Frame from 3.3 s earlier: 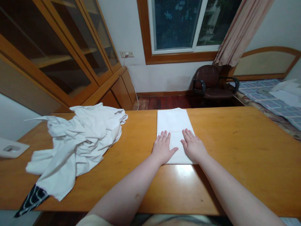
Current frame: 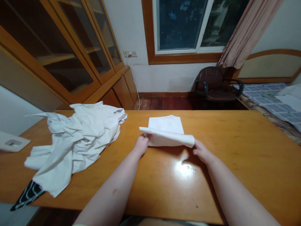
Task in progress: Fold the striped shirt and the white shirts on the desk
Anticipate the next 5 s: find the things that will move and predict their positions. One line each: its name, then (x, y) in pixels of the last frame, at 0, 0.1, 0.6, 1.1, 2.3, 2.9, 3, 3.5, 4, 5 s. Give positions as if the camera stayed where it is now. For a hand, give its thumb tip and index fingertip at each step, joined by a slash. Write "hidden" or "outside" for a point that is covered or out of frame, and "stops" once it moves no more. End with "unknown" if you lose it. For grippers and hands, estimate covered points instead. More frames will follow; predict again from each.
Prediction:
left hand: (152, 132)/(152, 134) (151, 132)/(153, 134) (158, 143)/(158, 136) (156, 136)/(152, 131) (170, 151)/(170, 136) (171, 150)/(170, 137) (170, 149)/(168, 136) (179, 135)/(176, 125) (173, 130)/(168, 122) (153, 126)/(149, 120)
right hand: (185, 150)/(180, 137) (182, 148)/(179, 140) (186, 136)/(185, 138) (188, 134)/(191, 135) (186, 137)/(189, 129) (172, 133)/(173, 122) (172, 133)/(174, 123) (180, 128)/(178, 122) (182, 127)/(181, 121) (184, 123)/(183, 118)

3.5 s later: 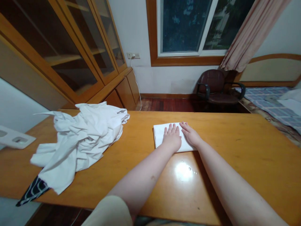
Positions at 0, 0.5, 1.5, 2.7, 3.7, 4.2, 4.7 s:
folded white shirt: (174, 137) (174, 137) (171, 136) (167, 141) (168, 141) (166, 141) (171, 140)
left hand: (181, 137)/(178, 127) (175, 131)/(170, 124) (155, 128)/(151, 121) (147, 133)/(143, 126) (157, 136)/(145, 130) (148, 129)/(144, 125) (148, 129)/(147, 127)
right hand: (182, 130)/(180, 124) (184, 129)/(183, 123) (186, 125)/(185, 121) (182, 133)/(184, 135) (176, 134)/(178, 128) (173, 135)/(173, 128) (156, 147)/(161, 132)

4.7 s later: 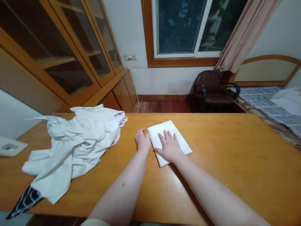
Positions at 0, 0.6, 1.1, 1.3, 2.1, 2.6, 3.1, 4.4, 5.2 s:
folded white shirt: (169, 142) (223, 135) (243, 138) (243, 138) (246, 143) stops
white button-up shirt: (76, 146) (76, 146) (76, 146) (76, 146) (76, 146) (79, 144) (107, 148) (150, 146) (158, 144)
left hand: (147, 131)/(145, 128) (149, 132)/(148, 129) (149, 133)/(149, 130) (150, 133)/(149, 130) (142, 131)/(144, 128) (110, 133)/(110, 131) (131, 139)/(131, 135) (142, 130)/(142, 130) (122, 127)/(111, 124)
right hand: (155, 149)/(160, 133) (208, 134)/(212, 126) (228, 137)/(229, 128) (229, 137)/(229, 129) (183, 136)/(187, 128) (184, 136)/(187, 129) (183, 136)/(187, 129) (183, 134)/(182, 136) (205, 126)/(210, 123)

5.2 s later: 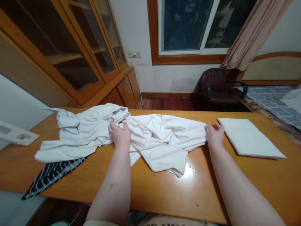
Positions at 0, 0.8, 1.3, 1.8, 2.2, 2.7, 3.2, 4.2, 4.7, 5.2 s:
white button-up shirt: (160, 139) (160, 142) (158, 136) (161, 135) (162, 135) (162, 131) (161, 133) (162, 129) (166, 131) (169, 133)
left hand: (125, 122)/(115, 118) (162, 145)/(161, 143) (158, 138)/(158, 138) (160, 139)/(161, 139) (160, 137)/(162, 137) (145, 127)/(147, 128) (174, 156)/(174, 133) (159, 142)/(162, 130) (159, 134)/(160, 135) (163, 139)/(163, 141)
right hand: (207, 124)/(213, 121) (197, 127)/(194, 128) (236, 123)/(233, 126) unknown

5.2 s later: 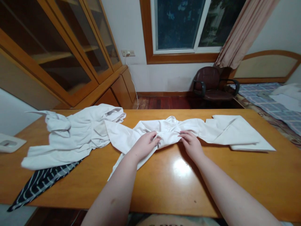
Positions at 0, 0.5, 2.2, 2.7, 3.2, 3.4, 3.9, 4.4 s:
white button-up shirt: (165, 132) (164, 129) (165, 131) (166, 133) (168, 139) stops
left hand: (159, 138)/(160, 140) (148, 129)/(148, 132) (144, 127)/(146, 130) (143, 126)/(145, 129) (146, 128)/(147, 130) (147, 128)/(147, 128) (159, 139)/(159, 138) (164, 164)/(170, 143)
right hand: (182, 138)/(178, 137) (188, 134)/(189, 141) (190, 132)/(183, 129) (189, 134)/(184, 131) (193, 133)/(184, 136) (191, 132)/(188, 137) (177, 157)/(176, 139) (185, 141)/(186, 145)

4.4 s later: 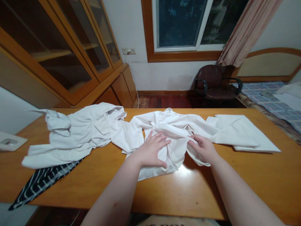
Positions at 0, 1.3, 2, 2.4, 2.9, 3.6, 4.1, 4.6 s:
white button-up shirt: (169, 141) (171, 148) (173, 152) (174, 154) (173, 154) (173, 155) (170, 153) (170, 150)
left hand: (165, 164)/(171, 143) (152, 132)/(151, 126) (151, 131)/(150, 129) (171, 137)/(169, 127) (170, 137)/(168, 127) (160, 115)/(153, 103) (167, 127)/(160, 118) (162, 112)/(157, 109)
right hand: (187, 141)/(187, 145) (187, 135)/(190, 125) (188, 136)/(190, 125) (189, 137)/(189, 127) (187, 128)/(191, 123) (172, 130)/(177, 121) (172, 129)/(176, 121) unknown

